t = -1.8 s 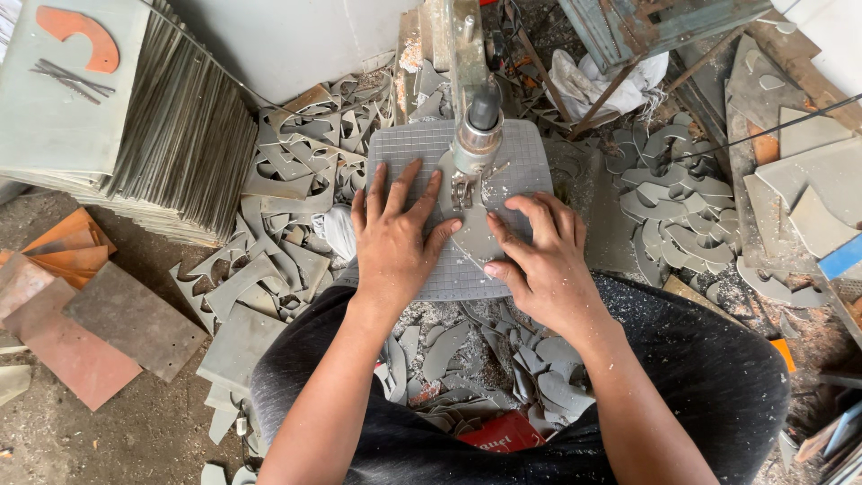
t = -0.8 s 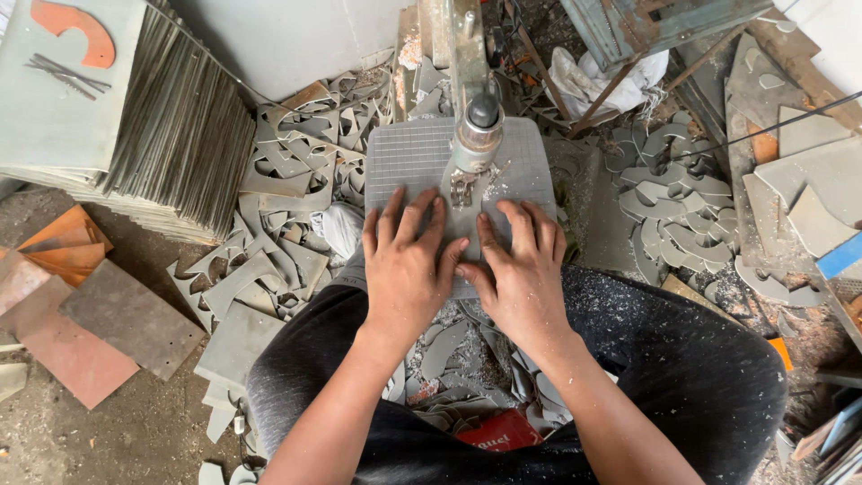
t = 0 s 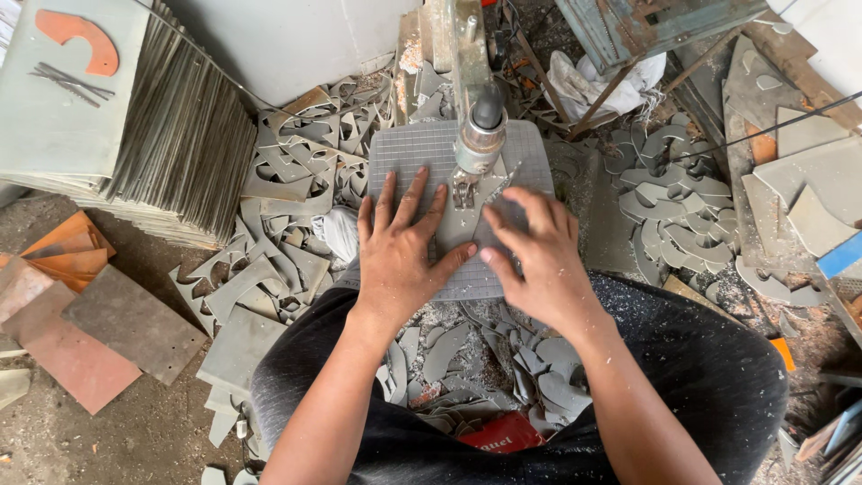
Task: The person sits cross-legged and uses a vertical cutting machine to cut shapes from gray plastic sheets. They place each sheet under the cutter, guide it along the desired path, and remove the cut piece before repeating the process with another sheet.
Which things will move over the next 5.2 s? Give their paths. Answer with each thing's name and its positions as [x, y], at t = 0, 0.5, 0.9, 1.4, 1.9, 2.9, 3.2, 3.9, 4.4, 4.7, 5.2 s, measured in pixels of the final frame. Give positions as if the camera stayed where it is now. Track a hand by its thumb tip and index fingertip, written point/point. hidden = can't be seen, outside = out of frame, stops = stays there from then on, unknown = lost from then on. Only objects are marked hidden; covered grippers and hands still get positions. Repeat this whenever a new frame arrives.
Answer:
curved gray plastic piece: [467, 209] [462, 207] [463, 203] [465, 197] [468, 189] [470, 187] [471, 185] [521, 189] [633, 153] [655, 185] [655, 185]
left hand: [474, 252]/[440, 188] [470, 249]/[445, 187] [461, 244]/[441, 191] [454, 239]/[434, 192] [440, 231]/[422, 193] [433, 211]/[407, 186] [430, 204]/[403, 180] [412, 204]/[412, 189] [436, 214]/[433, 201] [504, 427]/[497, 418] [462, 356]/[452, 322]
right hand: [484, 256]/[485, 212] [496, 229]/[485, 194] [498, 228]/[487, 196] [499, 228]/[488, 195] [500, 232]/[490, 201] [498, 236]/[490, 206] [499, 235]/[491, 205] [513, 230]/[541, 205] [582, 200]/[630, 180] [508, 228]/[549, 179] [524, 224]/[564, 176]

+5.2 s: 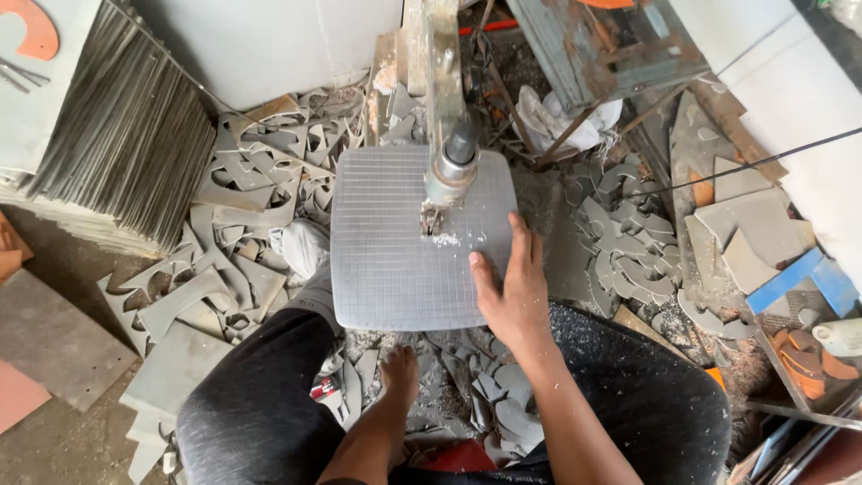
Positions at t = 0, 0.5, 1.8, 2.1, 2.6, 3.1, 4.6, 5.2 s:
gray plastic piece with a flat end: hidden [508, 386] [475, 290] [436, 293] [426, 273] [432, 271] [437, 266] [435, 265]
left hand: [413, 379]/[404, 343] [473, 401]/[478, 387] [480, 368]/[467, 313] [412, 293]/[403, 268] [407, 302]/[382, 249] [410, 296]/[401, 259] [419, 284]/[407, 255] [416, 280]/[406, 247]
right hand: [477, 254]/[516, 209] [477, 259]/[504, 210] [476, 321]/[482, 279] [454, 315]/[466, 260] [455, 316]/[452, 272] [460, 311]/[455, 274] [466, 295]/[456, 262] [464, 292]/[456, 260]

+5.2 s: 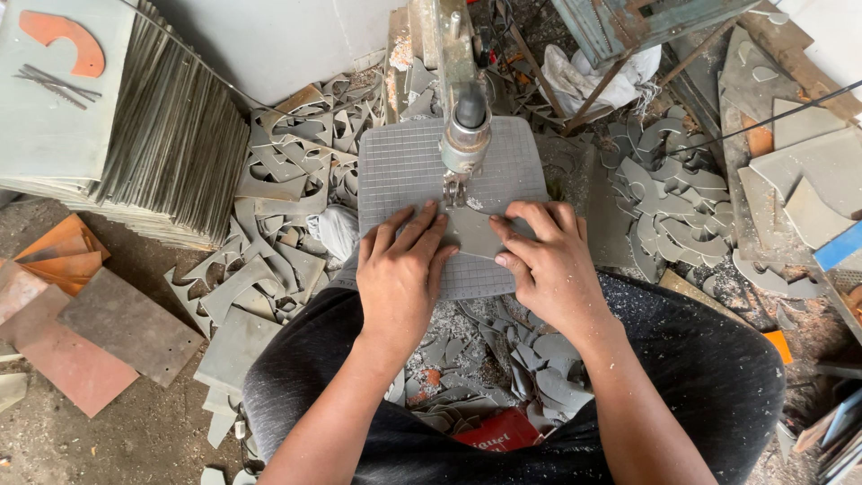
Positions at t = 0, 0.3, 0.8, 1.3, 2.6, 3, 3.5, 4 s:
left hand: [452, 249]/[439, 217] [449, 248]/[437, 216] [444, 244]/[436, 207] [446, 246]/[437, 208] [462, 249]/[427, 208] [459, 243]/[426, 202] [470, 248]/[424, 196] [468, 245]/[423, 189]

